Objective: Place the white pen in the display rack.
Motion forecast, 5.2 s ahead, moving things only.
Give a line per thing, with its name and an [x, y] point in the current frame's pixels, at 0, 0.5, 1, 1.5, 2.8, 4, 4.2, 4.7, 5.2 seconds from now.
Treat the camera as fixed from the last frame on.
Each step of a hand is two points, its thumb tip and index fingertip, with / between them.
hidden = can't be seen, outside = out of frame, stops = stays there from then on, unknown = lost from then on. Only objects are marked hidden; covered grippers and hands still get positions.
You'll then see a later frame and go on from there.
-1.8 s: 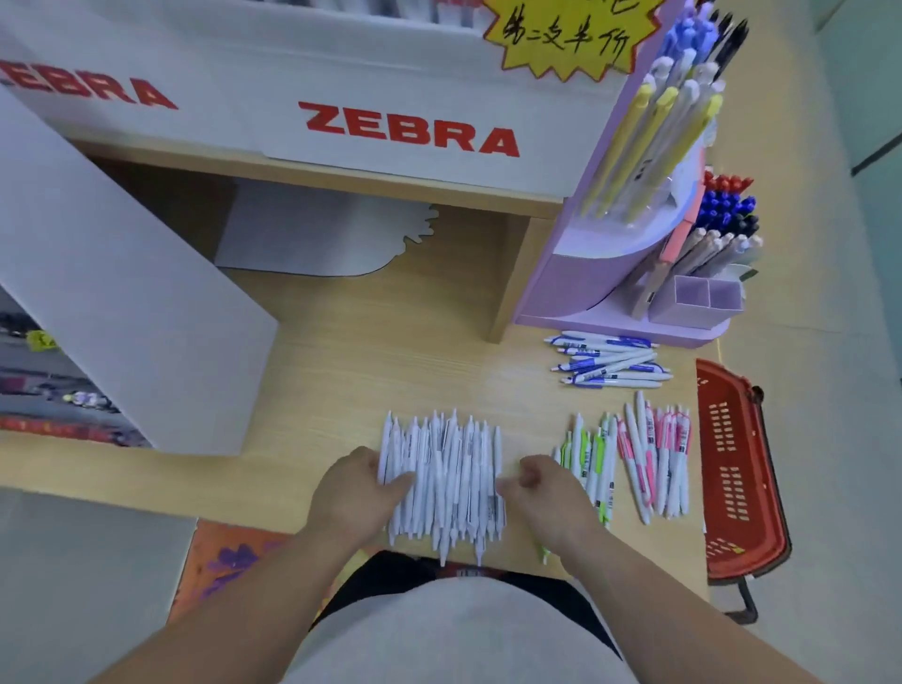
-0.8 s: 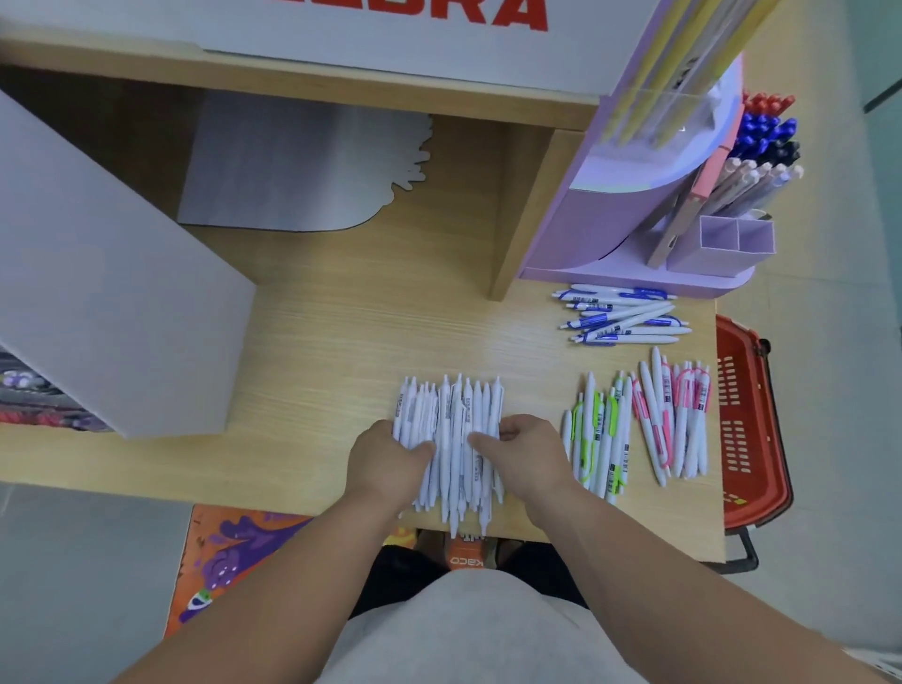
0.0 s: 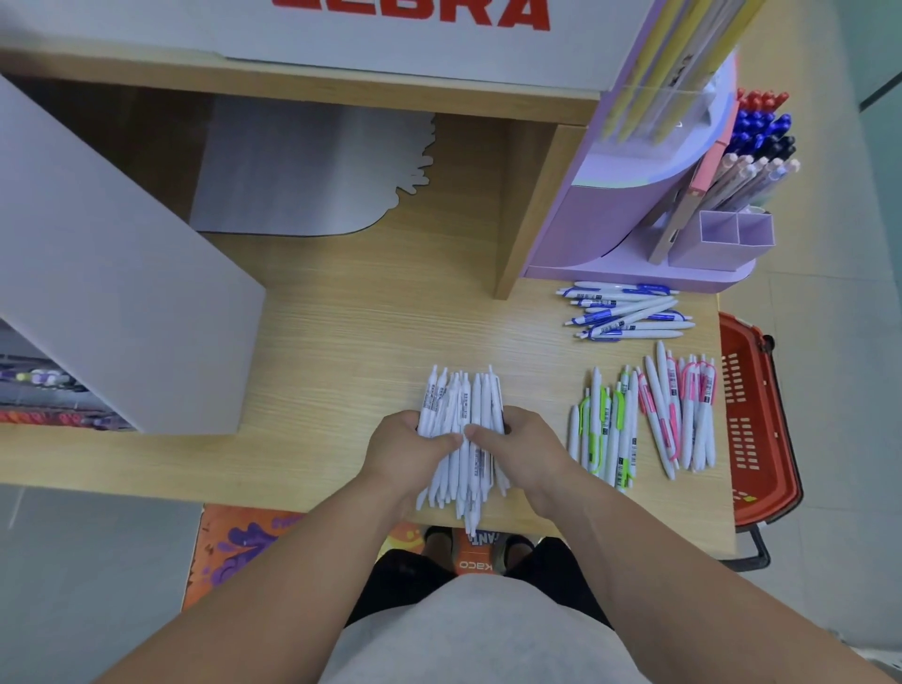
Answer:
bunch of white pens: [461, 441] [457, 425] [490, 420] [559, 429] outside outside outside outside outside
white pen: hidden hidden hidden [691, 420] outside outside outside outside outside
left hand: [461, 431]/[453, 426] [463, 410]/[469, 397] [512, 442]/[534, 401] [611, 444]/[599, 411] outside outside outside outside outside
right hand: [467, 421]/[466, 415] [461, 394]/[457, 390] [494, 397]/[483, 378] [639, 386]/[634, 400] outside outside outside outside outside

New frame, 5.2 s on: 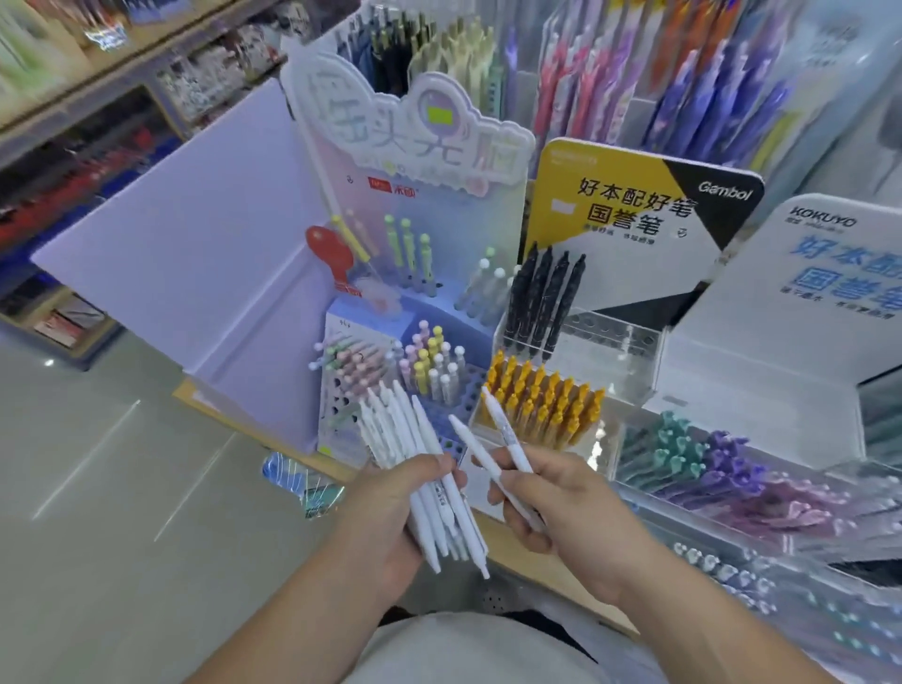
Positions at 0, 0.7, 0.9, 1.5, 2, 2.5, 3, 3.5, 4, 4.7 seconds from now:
bunch of white pens: [420, 475] [396, 405] [392, 405] [364, 425] [352, 442] [361, 443] [356, 442] [358, 440] [373, 427] [378, 442]
white pen: [516, 451] [521, 429] [542, 463] [506, 465] [498, 453] [489, 457] [478, 449] stops
white pen: hidden hidden hidden hidden hidden hidden hidden hidden [407, 444] [539, 464]
left hand: [457, 464]/[454, 454] [422, 400]/[426, 398] [420, 401]/[424, 400] [391, 427]/[396, 410] [383, 444]/[384, 423] [386, 439]/[391, 426] [380, 441]/[388, 424] [391, 441]/[391, 420] [402, 424]/[413, 414] [415, 431]/[416, 438]
right hand: [503, 475]/[477, 473] [502, 430]/[477, 448] [530, 478]/[504, 496] [480, 462]/[485, 457] [476, 454]/[492, 466] [469, 456]/[481, 461] [457, 442]/[480, 441] [465, 442]/[475, 436] [399, 500]/[422, 466] [566, 463]/[560, 458]

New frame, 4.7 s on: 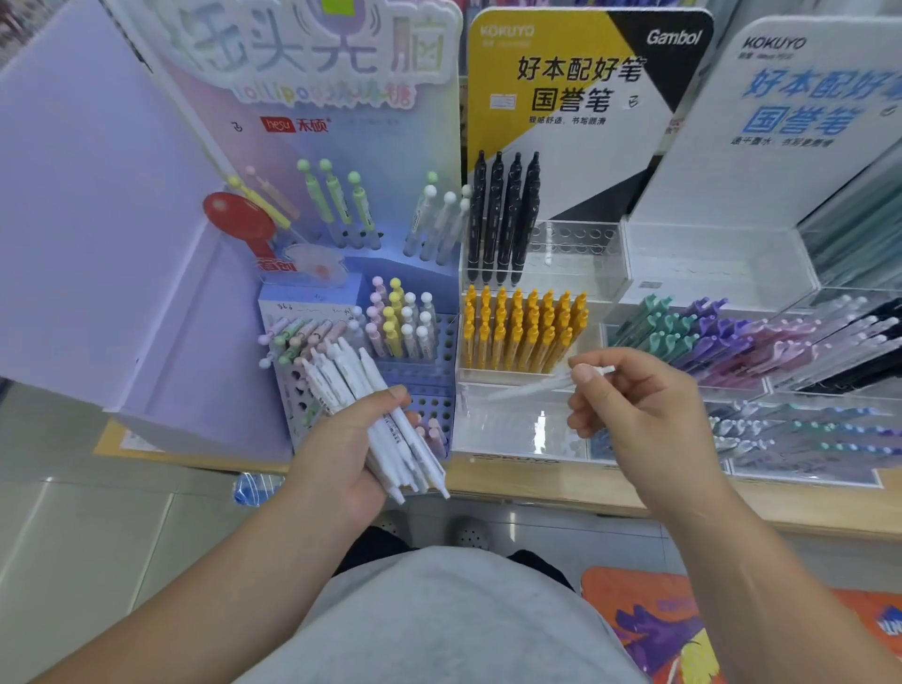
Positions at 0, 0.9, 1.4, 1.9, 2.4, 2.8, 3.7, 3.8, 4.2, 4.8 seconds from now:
bunch of white pens: [374, 419] [339, 420] [336, 421] [356, 426] [399, 419] [399, 371] [376, 413] [373, 417] [353, 429] [353, 433]
white pen: [550, 384] [473, 406] [467, 410] [471, 411] hidden hidden [464, 410] stops
white pen: hidden hidden hidden hidden hidden [440, 379] [526, 415] [512, 422] [481, 429] [459, 428]
left hand: [409, 394]/[413, 401] [372, 398]/[377, 402] [371, 400]/[375, 400] [392, 406]/[394, 397] [439, 408]/[431, 390] [438, 342]/[435, 344] [415, 398]/[422, 398] [416, 400]/[421, 398] [395, 411]/[401, 410] [389, 413]/[398, 411]
right hand: [579, 373]/[571, 370] [469, 417]/[465, 391] [464, 419]/[464, 402] [462, 414]/[465, 402] [456, 393]/[463, 394] [460, 443]/[471, 410] [556, 409]/[552, 406] [539, 419]/[535, 413] [498, 435]/[487, 424] [469, 439]/[458, 423]

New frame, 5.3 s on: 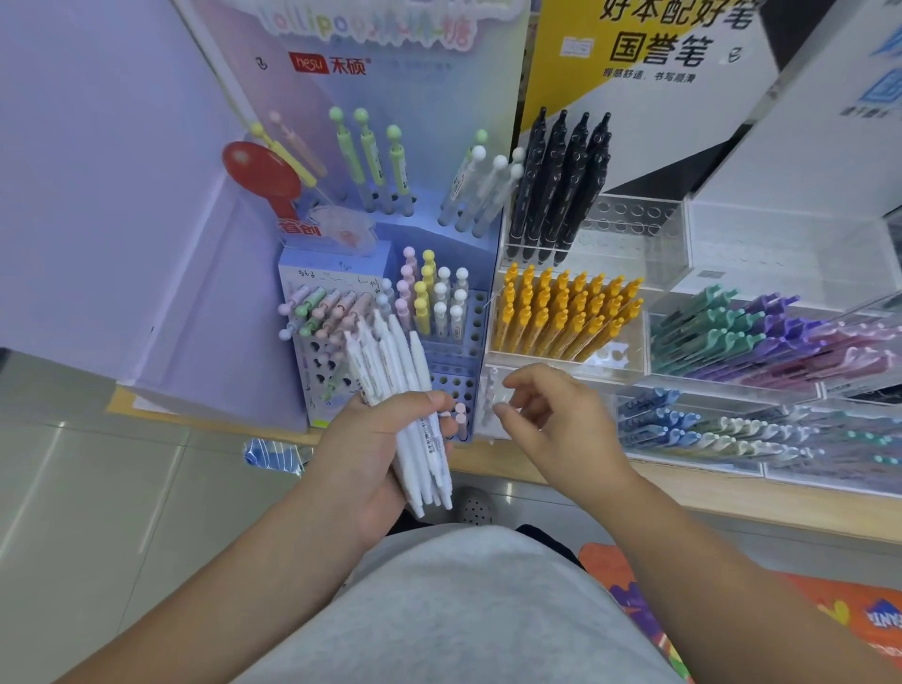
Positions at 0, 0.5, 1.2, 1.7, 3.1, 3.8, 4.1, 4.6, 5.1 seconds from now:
bunch of white pens: [402, 413] [503, 409] [500, 396] [459, 399] [388, 414] [394, 420] [410, 412] [454, 360] [451, 371]
white pen: hidden [539, 407] [589, 337] [590, 329] [521, 381] [507, 379] stops
left hand: [448, 404]/[449, 391] [561, 433]/[566, 396] [564, 417]/[547, 377] [531, 415]/[504, 371] [433, 411]/[430, 382] [443, 420]/[441, 383] [459, 411]/[454, 381] [510, 348]/[498, 334] [506, 360]/[491, 338]
right hand: [500, 406]/[504, 389] [537, 371]/[540, 379] [577, 358]/[572, 363] [631, 366]/[605, 350] [518, 379]/[517, 364] [502, 378]/[501, 368] [529, 386]/[527, 374] [505, 414]/[521, 402] [501, 417]/[514, 395]

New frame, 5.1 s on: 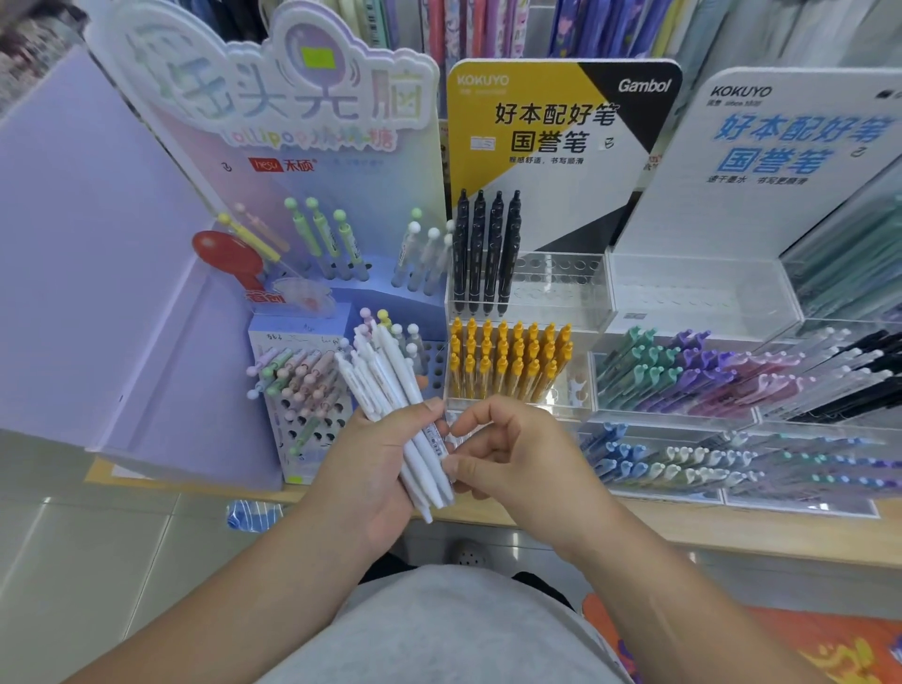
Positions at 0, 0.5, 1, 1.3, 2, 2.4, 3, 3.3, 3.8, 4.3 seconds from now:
bunch of white pens: [397, 419] [388, 424] [405, 428] [413, 420] [372, 439] [350, 446] [352, 452] [357, 457] [382, 436] [437, 449]
white pen: [414, 396] [402, 400] [437, 403] [457, 390] [499, 431] [482, 439] [468, 438] [464, 441] hidden hidden
left hand: [441, 406]/[437, 386] [431, 405]/[424, 393] [452, 409]/[442, 399] [457, 397]/[450, 388] [411, 414]/[408, 400] [386, 423]/[384, 405] [388, 430]/[387, 413] [396, 435]/[393, 416] [422, 420]/[421, 404] [476, 450]/[488, 430]
right hand: [443, 460]/[453, 438] [439, 451]/[450, 430] [472, 441]/[472, 422] [480, 438]/[481, 414] [511, 427]/[505, 419] [479, 434]/[483, 416] [468, 452]/[468, 436] [463, 453]/[466, 435] [457, 431]/[466, 438] [472, 413]/[464, 410]

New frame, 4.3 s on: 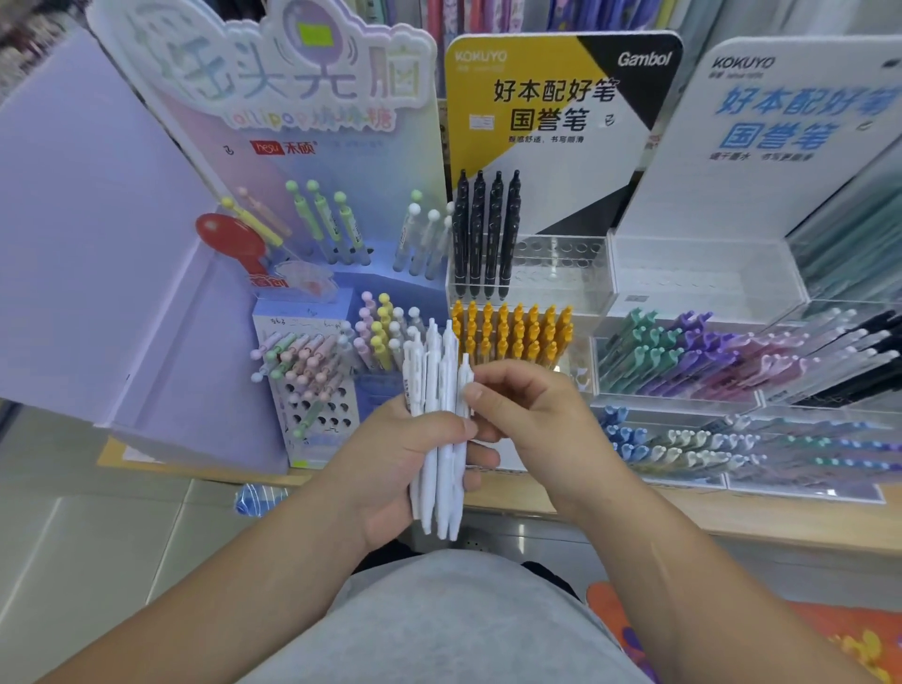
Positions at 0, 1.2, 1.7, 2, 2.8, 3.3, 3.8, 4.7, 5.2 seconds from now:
bunch of white pens: [435, 427] [351, 452] [351, 454] [376, 443] [446, 439] [408, 419] [389, 424] [376, 429] [374, 421]
white pen: hidden hidden hidden hidden [466, 451] [524, 388] [538, 381] [482, 405] hidden
left hand: [474, 428]/[487, 408] [396, 434]/[395, 409] [398, 435]/[394, 412] [416, 435]/[422, 411] [500, 445]/[492, 420] [454, 408]/[451, 396] [430, 408]/[431, 397] [414, 421]/[421, 403] [407, 432]/[412, 422]
right hand: [471, 391]/[463, 388] [475, 446]/[468, 427] [464, 452]/[457, 431] [469, 441]/[475, 422] [482, 399]/[489, 384] [559, 352]/[563, 347] [537, 384]/[548, 372] [481, 414]/[484, 400] [457, 381]/[455, 390]

